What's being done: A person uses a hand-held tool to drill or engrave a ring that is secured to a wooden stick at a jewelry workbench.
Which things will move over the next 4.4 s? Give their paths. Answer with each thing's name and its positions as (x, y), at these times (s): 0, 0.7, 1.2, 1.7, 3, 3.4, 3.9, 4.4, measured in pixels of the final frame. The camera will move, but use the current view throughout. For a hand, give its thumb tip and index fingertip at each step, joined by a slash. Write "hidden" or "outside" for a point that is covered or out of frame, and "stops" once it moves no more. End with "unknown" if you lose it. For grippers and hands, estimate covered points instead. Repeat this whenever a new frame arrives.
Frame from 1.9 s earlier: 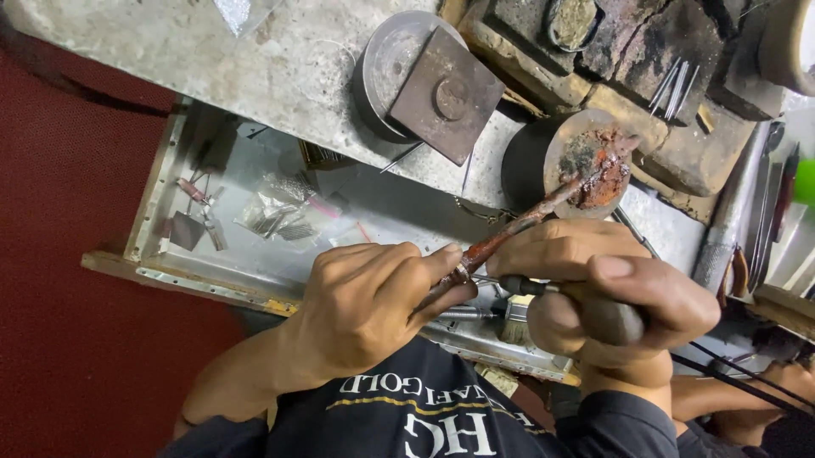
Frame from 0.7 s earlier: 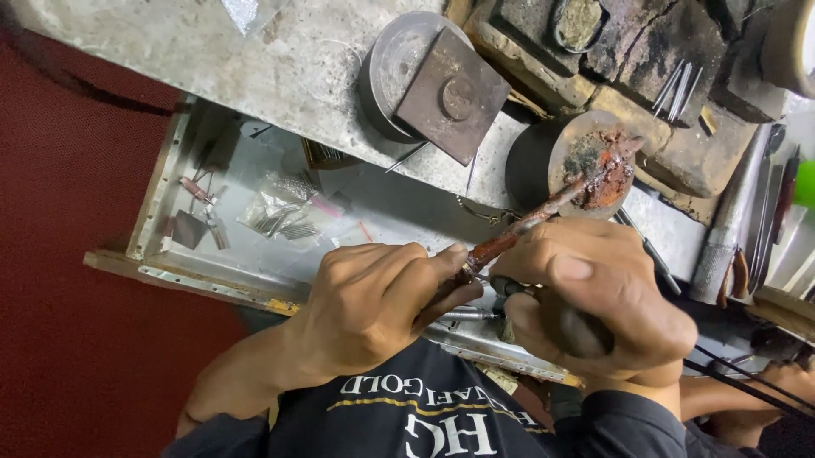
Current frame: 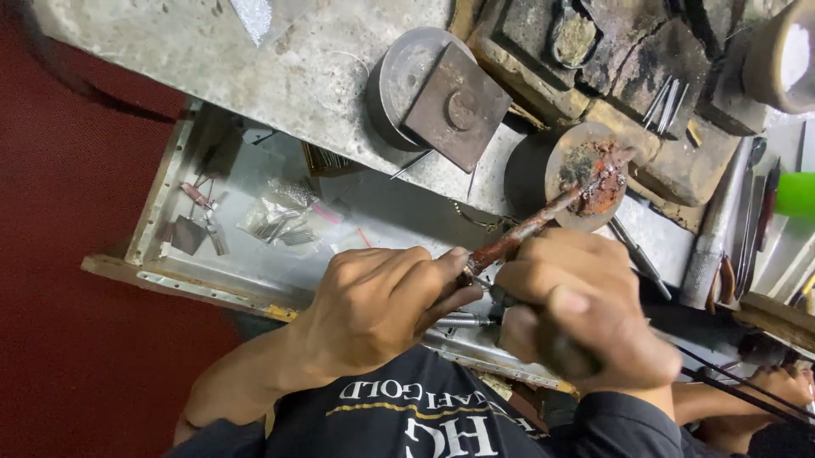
ring-holding stick cemented to a round block: (525, 229) (512, 242) (538, 227) (538, 225) (536, 224) (507, 246) (489, 252) (501, 249)
engraving tool with rounded wooden handle: (550, 333) (564, 299) (571, 331) (538, 344) (650, 302) (603, 251) (587, 241) (611, 239)
left hand: (480, 289)/(453, 264) (486, 289)/(452, 270) (486, 289)/(453, 273) (485, 289)/(454, 269) (487, 287)/(460, 257) (494, 300)/(457, 230) (485, 286)/(459, 252) (479, 304)/(463, 244)
right hand: (514, 298)/(527, 296) (510, 271)/(558, 269) (514, 299)/(531, 303) (508, 292)/(526, 309) (622, 263)/(705, 282) (566, 244)/(620, 201) (552, 248)/(582, 192) (587, 245)/(619, 193)

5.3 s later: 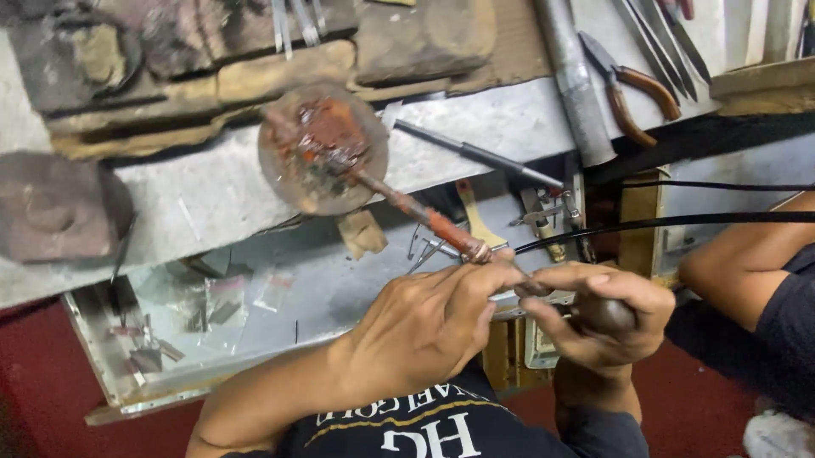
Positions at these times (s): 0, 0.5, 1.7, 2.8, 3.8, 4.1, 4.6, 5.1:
ring-holding stick cemented to a round block: (401, 202) (427, 204) (344, 173) (343, 176) (272, 248) (282, 246) (259, 232) (264, 228)
engraving tool with rounded wooden handle: (590, 307) (627, 262) (540, 130) (541, 147) (465, 291) (467, 283) (498, 280) (481, 292)
left hand: (487, 304)/(507, 276) (479, 212)/(462, 193) (436, 163)/(415, 144) (435, 170)/(417, 154) (358, 312)/(345, 266) (373, 304)/(348, 266) (347, 307)/(344, 263) (346, 298)/(347, 257)
right hand: (520, 319)/(595, 286) (563, 248)/(633, 238) (518, 128)/(565, 91) (517, 151)/(562, 114) (447, 300)/(477, 265) (448, 290)/(480, 255) (465, 282)/(470, 270) (455, 260)/(435, 262)

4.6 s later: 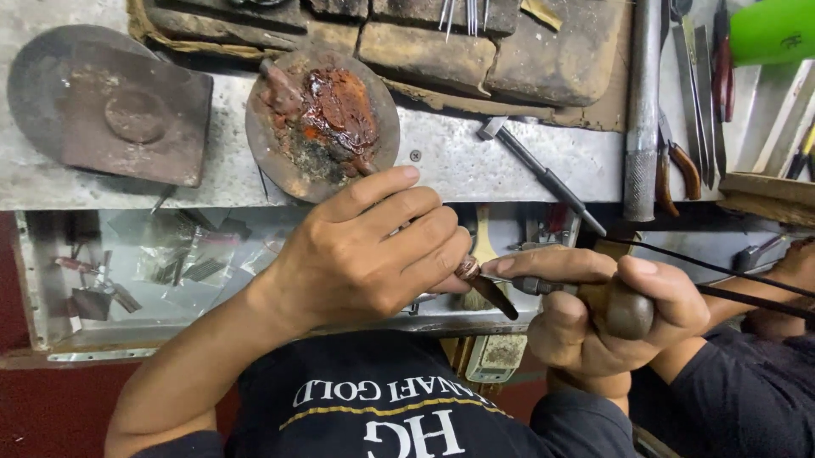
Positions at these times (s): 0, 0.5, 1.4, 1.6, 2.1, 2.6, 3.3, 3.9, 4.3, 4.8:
engraving tool with rounded wooden handle: (596, 296) (587, 306) (580, 315) (567, 325) (538, 319) (559, 302) (538, 336) (550, 321) (564, 329) (577, 306)
left hand: (479, 296)/(454, 238) (472, 283)/(455, 232) (455, 231)/(448, 234) (455, 227)/(449, 234) (461, 228)/(450, 230) (460, 224)/(453, 230) (459, 236)/(457, 233) (460, 238)/(460, 233) (454, 243)/(455, 235) (457, 235)/(457, 233)
right hand: (555, 288)/(564, 277) (572, 267)/(523, 259) (535, 273)/(523, 266) (577, 295)/(500, 273) (508, 310)/(563, 279) (516, 296)/(532, 282) (507, 297)/(523, 286) (505, 284)/(534, 284) (503, 260)/(501, 261) (549, 300)/(617, 291)

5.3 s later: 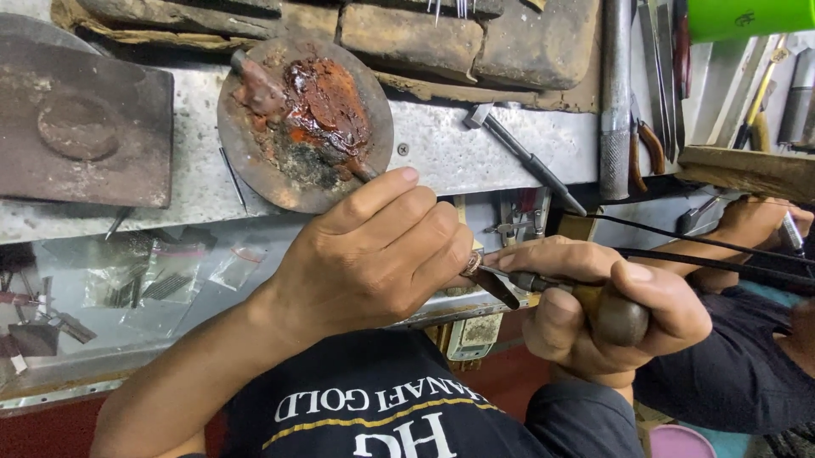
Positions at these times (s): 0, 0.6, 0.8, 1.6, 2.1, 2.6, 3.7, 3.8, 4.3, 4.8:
ring-holding stick cemented to a round block: (365, 173) (368, 173) (367, 172) (362, 171) (388, 166) (389, 165) (397, 162) stops
engraving tool with rounded wooden handle: (591, 299) (584, 308) (580, 299) (600, 306) (606, 312) (607, 277) (607, 278) (609, 271) (597, 266) (590, 274)
left hand: (465, 235)/(458, 232) (468, 237)/(455, 233) (464, 229)/(454, 233) (467, 227)/(460, 229) (488, 193)/(484, 197) (497, 183)/(491, 188) stops
right hand: (561, 284)/(627, 279) (531, 252)/(543, 238) (547, 291)/(608, 280) (586, 291)/(595, 277) (606, 289)/(628, 268) (643, 259)/(533, 227) (574, 256)/(568, 210) (576, 251)/(620, 222) (574, 238)/(646, 219) (571, 245)/(634, 254)

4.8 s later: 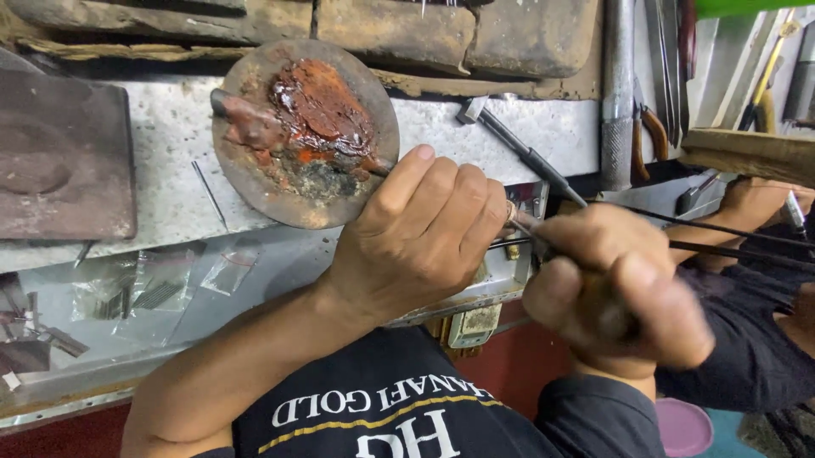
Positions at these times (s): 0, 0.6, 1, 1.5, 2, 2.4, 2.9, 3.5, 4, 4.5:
ring-holding stick cemented to a round block: (385, 169) (387, 172) (386, 169) (386, 171) (386, 170) (386, 169) (379, 169) (390, 166) (444, 156) (480, 132)
engraving tool with rounded wooden handle: (592, 290) (601, 295) (613, 267) (609, 288) (592, 301) (616, 265) (637, 291) (661, 282) (690, 204) (707, 172)
left hand: (491, 195)/(487, 190) (497, 192)/(490, 191) (499, 191)/(492, 189) (501, 192)/(493, 189) (499, 190)/(493, 188) (500, 192)/(493, 191) (507, 201)/(493, 191) (540, 225)/(495, 186) (528, 156)/(521, 145) (566, 131)/(538, 112)
right hand: (572, 256)/(640, 270) (564, 267)/(565, 240) (578, 247)/(615, 236) (569, 267)/(569, 238) (569, 272)/(609, 269) (584, 251)/(591, 229) (593, 261)/(682, 268) (675, 282)/(715, 261) (697, 210)/(657, 170) (698, 164)/(741, 146)

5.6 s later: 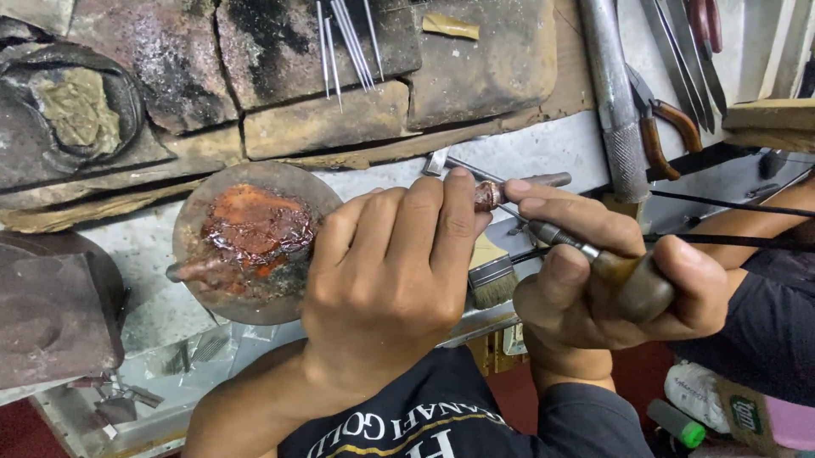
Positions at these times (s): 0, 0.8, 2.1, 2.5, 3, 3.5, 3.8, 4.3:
engraving tool with rounded wooden handle: (605, 265) (596, 247) (590, 254) (575, 286) (703, 308) (605, 281) (598, 278) (594, 276)
left hand: (496, 214)/(457, 175) (465, 186)/(447, 189) (466, 200)/(446, 188) (468, 197)/(447, 191) (489, 228)/(449, 193) (498, 222)/(457, 181) (497, 215)/(454, 184) (492, 212)/(453, 181)
right hand: (603, 247)/(584, 225) (576, 240)/(668, 224) (570, 240)/(655, 225) (548, 261)/(635, 267) (685, 306)/(634, 249) (639, 276)/(563, 240) (572, 269)/(641, 285) (567, 269)/(643, 285)

